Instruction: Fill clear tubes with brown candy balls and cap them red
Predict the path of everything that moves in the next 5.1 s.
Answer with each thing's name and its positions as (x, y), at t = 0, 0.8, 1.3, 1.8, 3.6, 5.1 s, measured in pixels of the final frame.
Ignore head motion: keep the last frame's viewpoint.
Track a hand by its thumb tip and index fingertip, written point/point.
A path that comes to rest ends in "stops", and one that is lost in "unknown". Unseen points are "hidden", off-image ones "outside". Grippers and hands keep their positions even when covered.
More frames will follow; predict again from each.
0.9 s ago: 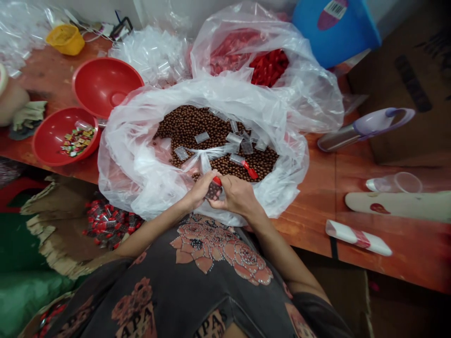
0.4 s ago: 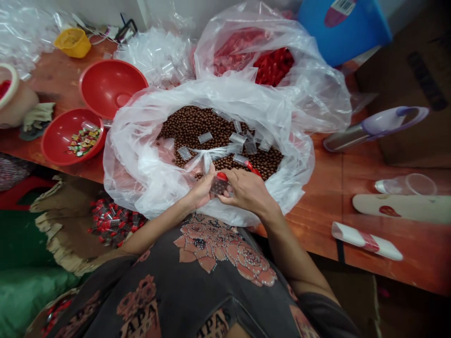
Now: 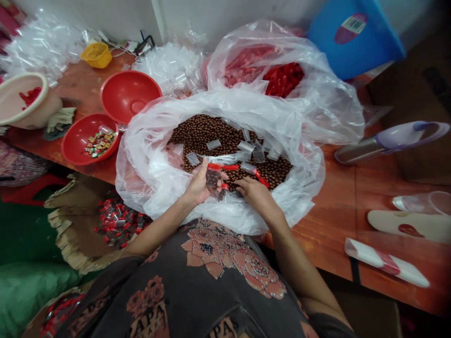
candy-filled tube with red cap: (214, 178) (229, 188) (219, 176) (220, 180) (223, 189) (223, 189)
clear plastic tube: (192, 159) (192, 159) (192, 159) (192, 159) (199, 151) (226, 169)
left hand: (205, 156)/(223, 167) (226, 167)/(240, 186) (216, 155)/(226, 170) (221, 162)/(232, 170) (203, 152)/(200, 145) (226, 176)/(227, 165)
right hand: (238, 185)/(233, 183) (233, 177)/(229, 180) (243, 189)/(240, 186) (242, 181)/(236, 176) (246, 174)/(246, 166) (245, 168)/(240, 168)

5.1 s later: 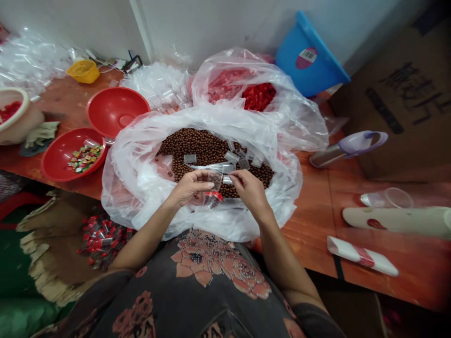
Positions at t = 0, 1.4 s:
left hand: (215, 185)/(214, 174) (220, 189)/(223, 180)

